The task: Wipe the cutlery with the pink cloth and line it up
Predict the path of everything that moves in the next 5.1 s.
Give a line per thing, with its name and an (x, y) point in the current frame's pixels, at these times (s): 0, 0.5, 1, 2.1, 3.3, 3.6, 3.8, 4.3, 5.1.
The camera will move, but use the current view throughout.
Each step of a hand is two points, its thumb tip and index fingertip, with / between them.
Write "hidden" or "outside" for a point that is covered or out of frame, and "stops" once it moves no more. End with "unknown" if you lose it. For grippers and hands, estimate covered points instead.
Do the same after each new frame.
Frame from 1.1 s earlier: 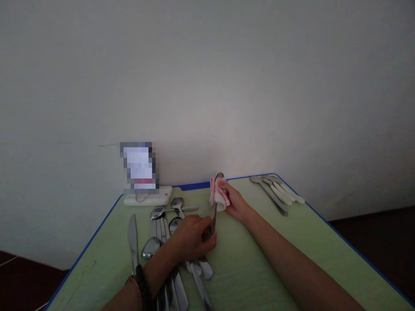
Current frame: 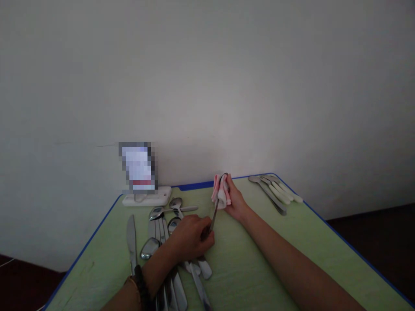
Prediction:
right hand: (226, 174)/(218, 179) (225, 173)/(217, 179) (219, 178)/(216, 182) (214, 183)/(214, 187) (214, 187)/(214, 185) (214, 183)/(214, 186) stops

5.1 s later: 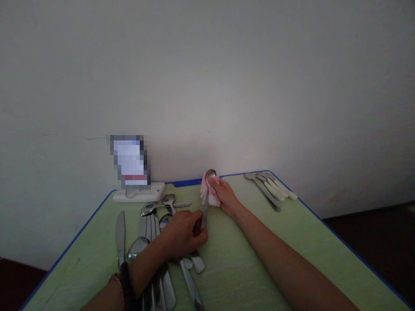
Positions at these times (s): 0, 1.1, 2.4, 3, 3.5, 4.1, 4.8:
pink and white cloth: (209, 189) (210, 189) (211, 189) (210, 189) (217, 184) stops
left hand: (203, 229)/(198, 231) (204, 228)/(198, 231) (203, 228)/(199, 231) (203, 228)/(198, 232) (200, 217)/(199, 222) (199, 215)/(196, 223) (200, 213)/(196, 224)
right hand: (208, 178)/(208, 181) (208, 177)/(208, 181) (209, 177)/(209, 180) (209, 178)/(209, 180) (226, 170)/(218, 174) (218, 174)/(217, 175) (217, 172)/(212, 175)

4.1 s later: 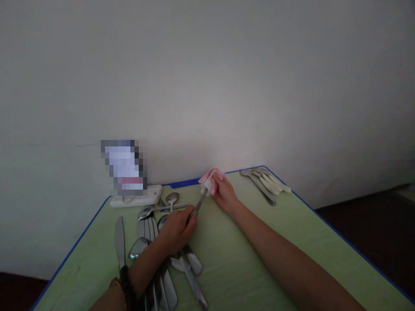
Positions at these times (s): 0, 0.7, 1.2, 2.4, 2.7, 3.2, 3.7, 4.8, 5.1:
left hand: (196, 214)/(194, 223) (197, 213)/(193, 224) (199, 216)/(195, 225) (201, 215)/(196, 224) (203, 221)/(197, 225) (198, 214)/(201, 211) (197, 213)/(199, 192) (194, 210)/(198, 192) (191, 207)/(193, 192)
right hand: (213, 173)/(212, 174) (211, 171)/(207, 174) (206, 177)/(201, 181) (207, 174)/(203, 180) (207, 174)/(202, 178) (206, 174)/(202, 181) (208, 172)/(203, 178) (224, 168)/(208, 173) (223, 166)/(208, 172)

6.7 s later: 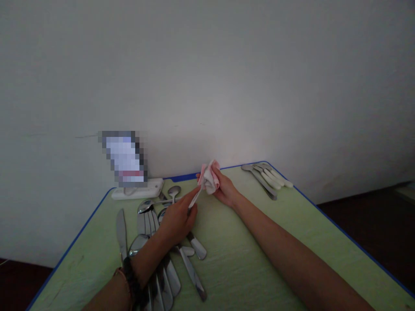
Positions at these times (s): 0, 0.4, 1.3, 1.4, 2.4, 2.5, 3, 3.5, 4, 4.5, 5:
left hand: (194, 205)/(200, 187) (195, 203)/(198, 185) (194, 200)/(194, 191) (194, 199)/(194, 192) (197, 202)/(199, 203) (198, 202)/(199, 204) (197, 202)/(200, 189) (197, 207)/(203, 204) (199, 210)/(207, 201) stops
right hand: (212, 164)/(201, 169) (209, 166)/(205, 179) (209, 167)/(200, 175) (209, 166)/(201, 175) (209, 170)/(208, 171) (209, 169)/(207, 172) (213, 166)/(212, 171) (210, 177)/(210, 172) (211, 171)/(211, 169) (210, 172)/(210, 170) (209, 173)/(209, 172)

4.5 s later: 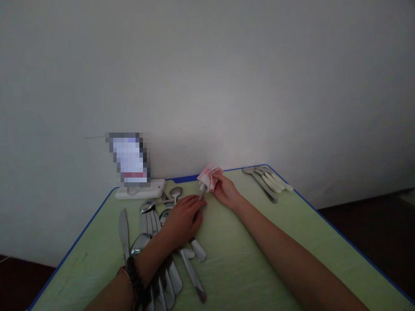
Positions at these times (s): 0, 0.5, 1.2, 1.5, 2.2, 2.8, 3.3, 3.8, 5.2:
pink and white cloth: (209, 178) (209, 178) (207, 180) (206, 182) (206, 178) (208, 178) (208, 184) stops
right hand: (211, 174)/(211, 172) (211, 175)/(211, 174) (209, 176)/(209, 174) (209, 182)/(208, 177) (208, 173)/(207, 173) (221, 164)/(210, 170) (207, 173)/(205, 177) (203, 176)/(203, 178) (205, 181)/(205, 180)

